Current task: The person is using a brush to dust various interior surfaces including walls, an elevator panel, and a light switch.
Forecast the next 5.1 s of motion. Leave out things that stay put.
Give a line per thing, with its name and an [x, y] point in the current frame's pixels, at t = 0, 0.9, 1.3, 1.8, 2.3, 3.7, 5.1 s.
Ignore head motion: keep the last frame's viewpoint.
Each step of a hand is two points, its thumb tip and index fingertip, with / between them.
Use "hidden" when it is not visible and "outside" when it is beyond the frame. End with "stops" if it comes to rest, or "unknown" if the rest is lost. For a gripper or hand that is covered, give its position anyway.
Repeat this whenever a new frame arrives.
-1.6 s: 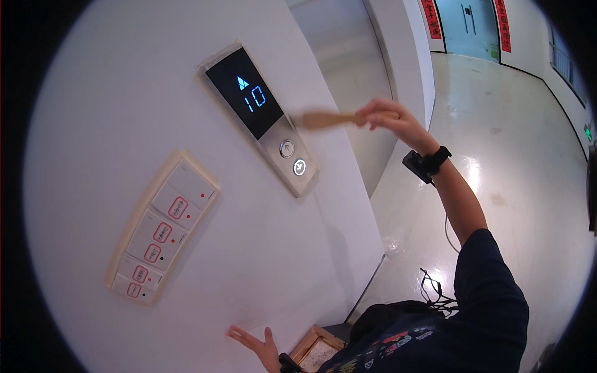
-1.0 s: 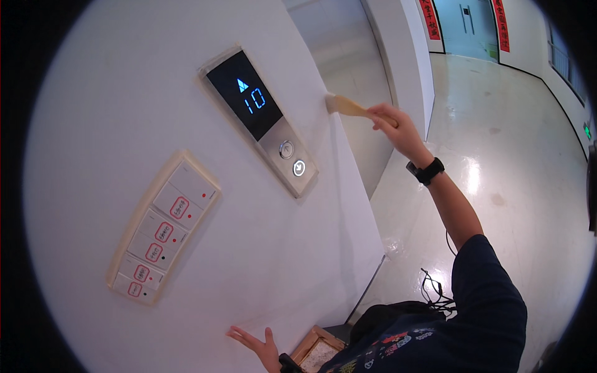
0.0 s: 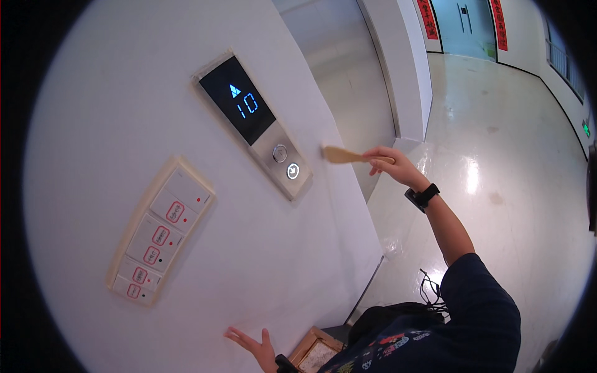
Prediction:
wooden-handled brush: [356, 157] [368, 189] [314, 237] [285, 251] [268, 257] [279, 234] [178, 352]
left hand: [264, 329]/[229, 325] [258, 328]/[227, 326] [254, 332]/[224, 331] [255, 350]/[232, 351] [258, 356]/[247, 352] outside outside
right hand: [374, 159]/[366, 155] [374, 205]/[369, 197] [339, 252]/[331, 245] [316, 264]/[307, 258] [304, 271]/[292, 268] [302, 262]/[292, 258] [212, 372]/outside

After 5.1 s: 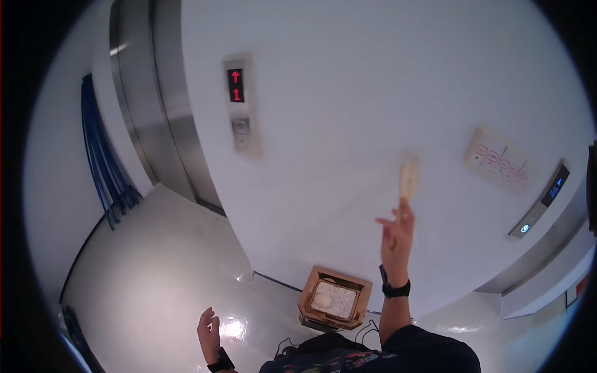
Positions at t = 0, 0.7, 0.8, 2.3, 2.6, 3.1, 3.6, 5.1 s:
wooden-handled brush: [406, 191] [460, 252] [461, 254] [319, 202] [336, 208] [351, 215] [381, 223] [334, 208]
left hand: [217, 316]/[210, 306] [263, 268]/[262, 258] [260, 268]/[260, 257] [240, 247]/[242, 241] [251, 269]/[252, 263] [232, 286]/[234, 282] [240, 273]/[242, 270] [250, 277]/[253, 276]
right hand: [390, 227]/[382, 220] [450, 266]/[448, 259] [451, 265]/[449, 257] [326, 217]/[326, 210] [342, 223]/[343, 216] [349, 229]/[350, 222] [379, 236]/[381, 229] [334, 234]/[331, 226]

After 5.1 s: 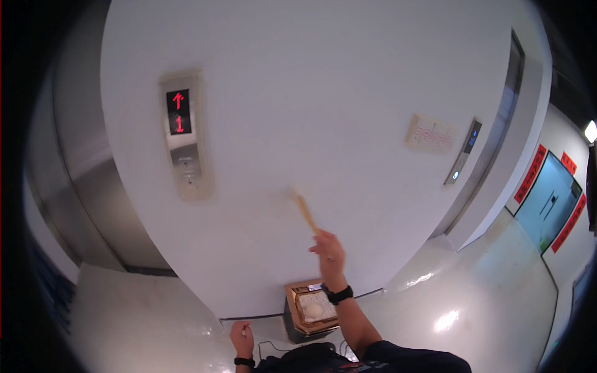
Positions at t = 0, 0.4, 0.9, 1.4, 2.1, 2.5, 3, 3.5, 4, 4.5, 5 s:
wooden-handled brush: [310, 220] [343, 230] [395, 250] [411, 211] [408, 230] [404, 219] [407, 219] [424, 224] [431, 198] [431, 178] [440, 178]
left hand: [245, 326]/[247, 323] [250, 321]/[238, 311] [262, 242]/[257, 230] unknown
right hand: [320, 243]/[316, 237] [349, 248]/[347, 241] [402, 253]/[398, 251] [419, 228]/[415, 223] [410, 237]/[410, 234] [407, 233]/[407, 228] [407, 232]/[407, 226] [420, 233]/[421, 228] [432, 212]/[428, 206] [436, 192]/[432, 184] [439, 192]/[435, 184]

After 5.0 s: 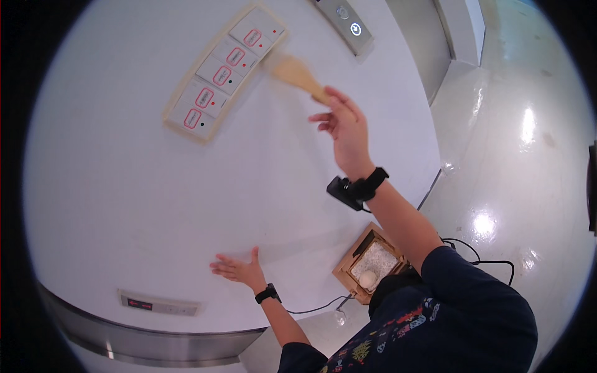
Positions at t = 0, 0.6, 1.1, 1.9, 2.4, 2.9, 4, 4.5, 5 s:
wooden-handled brush: [308, 84] [269, 145] [258, 91] [206, 102] [170, 113] [211, 166] [329, 163] [300, 241] [321, 216]
right hand: [326, 104]/[314, 97] [306, 126]/[294, 122] [289, 80]/[277, 84] [211, 5]/[222, 5] [168, 122]/[163, 117] [220, 170]/[223, 169] [350, 176]/[342, 170] [312, 255]/[312, 251] [333, 224]/[327, 225]

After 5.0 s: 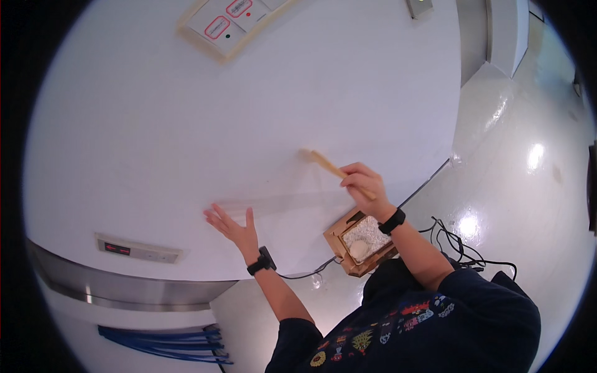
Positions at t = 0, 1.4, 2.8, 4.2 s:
wooden-handled brush: [337, 172] [274, 188] [391, 125] [410, 123]
left hand: [250, 207]/[214, 204] [302, 290]/[299, 284] [324, 246]/[322, 240] [334, 239]/[331, 232]
right hand: [348, 183]/[343, 183] [275, 214]/[268, 216] [407, 125]/[404, 118] [426, 122]/[424, 115]

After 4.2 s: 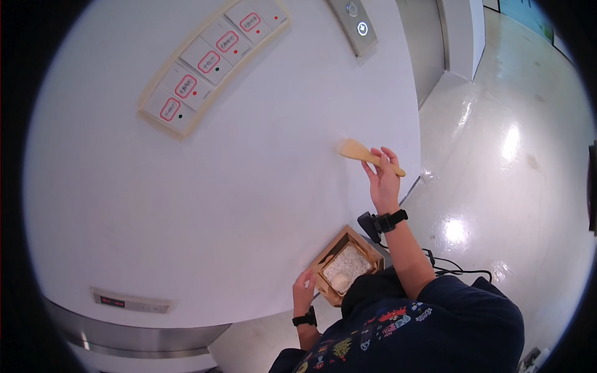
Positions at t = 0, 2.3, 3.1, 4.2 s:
wooden-handled brush: [369, 158] [356, 160] [331, 185] [314, 202]
left hand: [314, 274]/[311, 268] [313, 279]/[310, 273] [313, 281]/[310, 276] [311, 289]/[308, 283]
right hand: [385, 155]/[382, 148] [372, 156]/[365, 152] [330, 186]/[330, 187] [313, 204]/[310, 203]

